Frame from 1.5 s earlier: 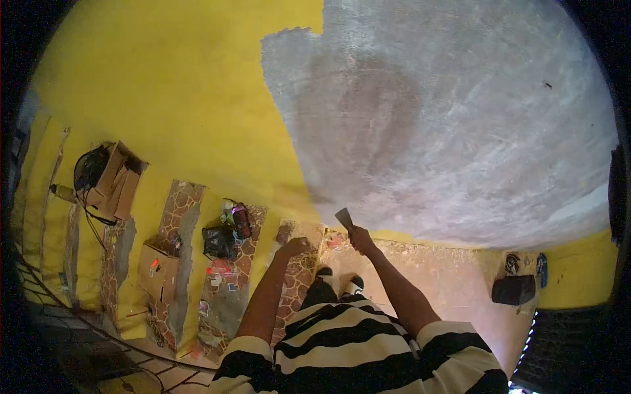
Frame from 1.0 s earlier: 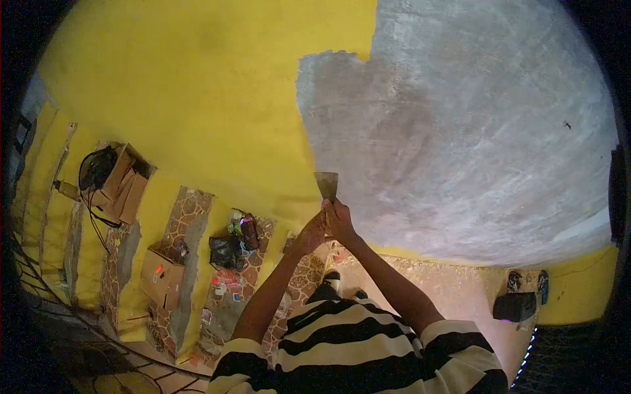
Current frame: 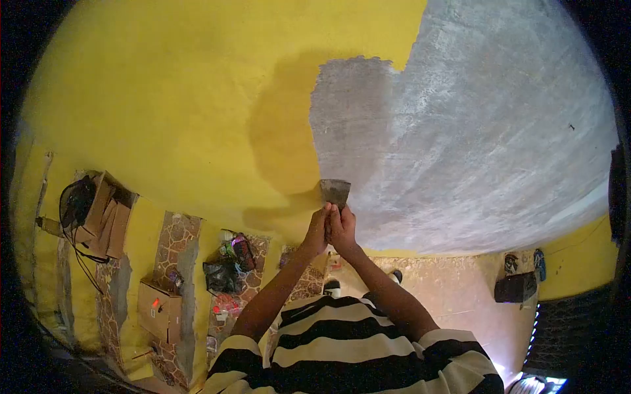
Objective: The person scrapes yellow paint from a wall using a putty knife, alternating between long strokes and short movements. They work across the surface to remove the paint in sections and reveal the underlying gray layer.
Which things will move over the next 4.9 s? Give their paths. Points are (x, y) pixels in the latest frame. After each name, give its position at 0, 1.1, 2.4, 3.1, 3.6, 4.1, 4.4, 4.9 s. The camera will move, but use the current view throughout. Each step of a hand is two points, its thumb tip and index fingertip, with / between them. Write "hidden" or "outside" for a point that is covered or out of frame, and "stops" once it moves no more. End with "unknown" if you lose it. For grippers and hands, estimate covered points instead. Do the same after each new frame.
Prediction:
metal putty knife with yellow handle: (334, 202) (334, 206) (332, 189) (332, 183) (331, 183) (329, 176) (329, 162) (329, 168)
left hand: (324, 202)/(333, 212) (321, 204)/(329, 215) (319, 189)/(328, 212) (317, 186)/(328, 208) (314, 182)/(325, 203) (314, 181)/(325, 203) (314, 167)/(325, 191) (316, 170)/(327, 196)
right hand: (333, 206)/(328, 204) (330, 209)/(325, 208) (329, 195)/(322, 197) (327, 189)/(322, 196) (326, 188)/(321, 195) (324, 186)/(317, 187) (324, 174)/(316, 173) (324, 177)/(316, 183)

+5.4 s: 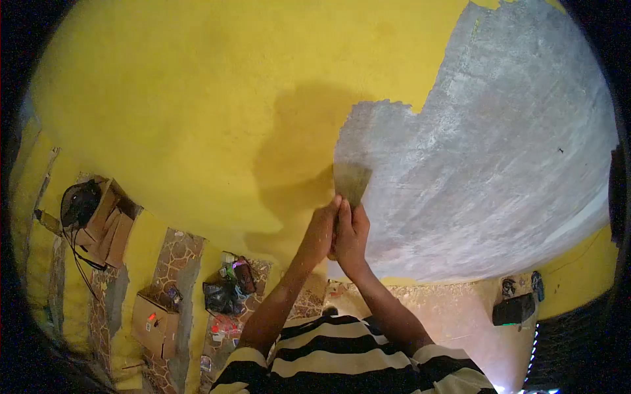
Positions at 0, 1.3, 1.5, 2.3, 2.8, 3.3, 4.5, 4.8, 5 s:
metal putty knife with yellow handle: (349, 196) (349, 188) (351, 171) (354, 168) (356, 174) (354, 165) (355, 173) (358, 169) (358, 161)
left hand: (333, 195)/(344, 216) (337, 185)/(346, 205) (337, 176)/(341, 199) (341, 174)/(343, 201) (344, 177)/(345, 192) (340, 170)/(341, 186) (345, 177)/(344, 175) (342, 193)/(345, 163) (347, 173)/(350, 178)
right hand: (346, 200)/(337, 203) (345, 192)/(339, 189) (347, 183)/(342, 177) (349, 182)/(342, 176) (355, 178)/(347, 169) (350, 180)/(344, 174) (353, 176)/(348, 168) (356, 174)/(351, 163) (355, 175)/(350, 163)

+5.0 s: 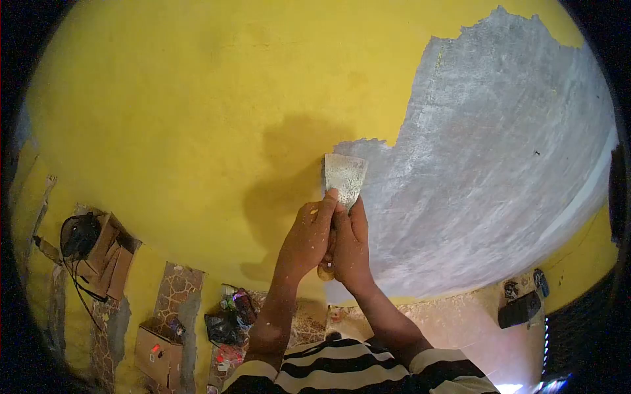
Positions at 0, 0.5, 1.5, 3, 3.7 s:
metal putty knife with yellow handle: (342, 194) (345, 200) (339, 200) (345, 187) (388, 181)
left hand: (333, 206)/(337, 210) (336, 199)/(336, 224) (328, 196)/(332, 226) (337, 199)/(336, 209) (382, 193)/(378, 200)
right hand: (339, 207)/(335, 196) (340, 207)/(338, 193) (333, 213)/(330, 199) (341, 202)/(339, 184) (389, 196)/(380, 180)

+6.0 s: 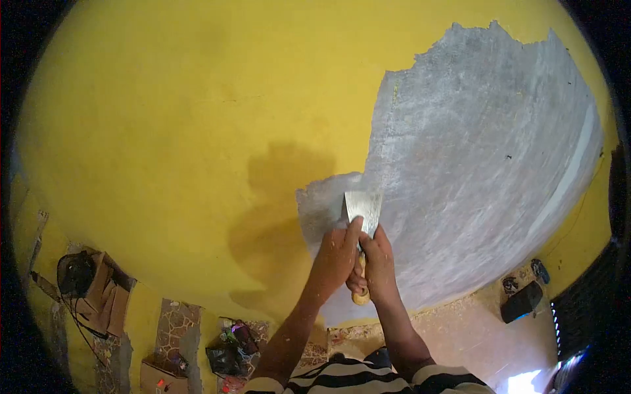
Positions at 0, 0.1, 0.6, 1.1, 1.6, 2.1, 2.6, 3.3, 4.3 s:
metal putty knife with yellow handle: (364, 225) (364, 217) (367, 185) (375, 310) (366, 293) (375, 228) (363, 207) (367, 179) (366, 182)
left hand: (366, 232)/(356, 226) (362, 229)/(360, 229) (356, 191)/(357, 223) (321, 330)/(321, 330) (349, 323)/(350, 319) (373, 275)/(350, 241) (360, 249)/(349, 222) (362, 228)/(364, 204) (365, 224)/(366, 204)
right hand: (364, 228)/(355, 219) (363, 226)/(354, 216) (365, 203)/(362, 185) (382, 315)/(377, 309) (372, 308)/(365, 306) (379, 234)/(381, 202) (370, 224)/(375, 185) (367, 209)/(363, 198) (369, 206)/(363, 196)

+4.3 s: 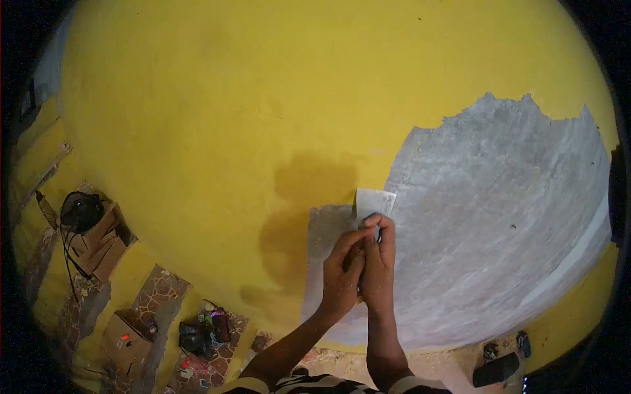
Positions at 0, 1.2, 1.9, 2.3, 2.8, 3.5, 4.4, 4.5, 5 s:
metal putty knife with yellow handle: (373, 218) (369, 230) (378, 212) (371, 209) (359, 213) (355, 226) (364, 226) (365, 224) (368, 242)
left hand: (361, 254)/(368, 236) (359, 262)/(368, 243) (366, 247)/(376, 230) (358, 243)/(365, 226) (342, 247)/(352, 232) (342, 259)/(355, 240) (350, 261)/(360, 243) (354, 257)/(366, 239) (356, 267)/(366, 252)
right hand: (370, 239)/(366, 229) (367, 249)/(364, 238) (377, 233)/(372, 222) (368, 230)/(363, 221) (354, 233)/(350, 224) (351, 248)/(348, 236) (359, 249)/(356, 238) (362, 247)/(358, 235) (368, 253)/(363, 246)

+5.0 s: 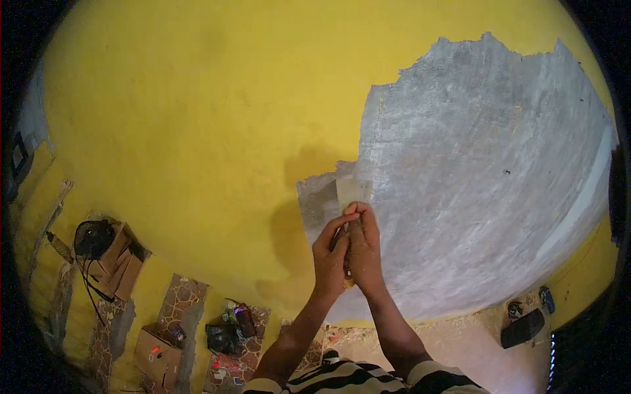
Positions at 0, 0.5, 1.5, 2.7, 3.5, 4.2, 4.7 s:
metal putty knife with yellow handle: (353, 204) (352, 167) (347, 191) (345, 202) (349, 172) (344, 154) (340, 178)
left hand: (346, 231)/(353, 214) (344, 206)/(351, 186) (342, 218)/(349, 203) (340, 226)/(346, 211) (348, 203)/(356, 185) (338, 196)/(346, 176) (336, 215)/(342, 199)
right hand: (355, 215)/(348, 209) (353, 190)/(346, 182) (350, 206)/(342, 198) (349, 215)/(341, 210) (356, 189)/(346, 183) (348, 178)/(339, 175) (341, 200)/(335, 195)

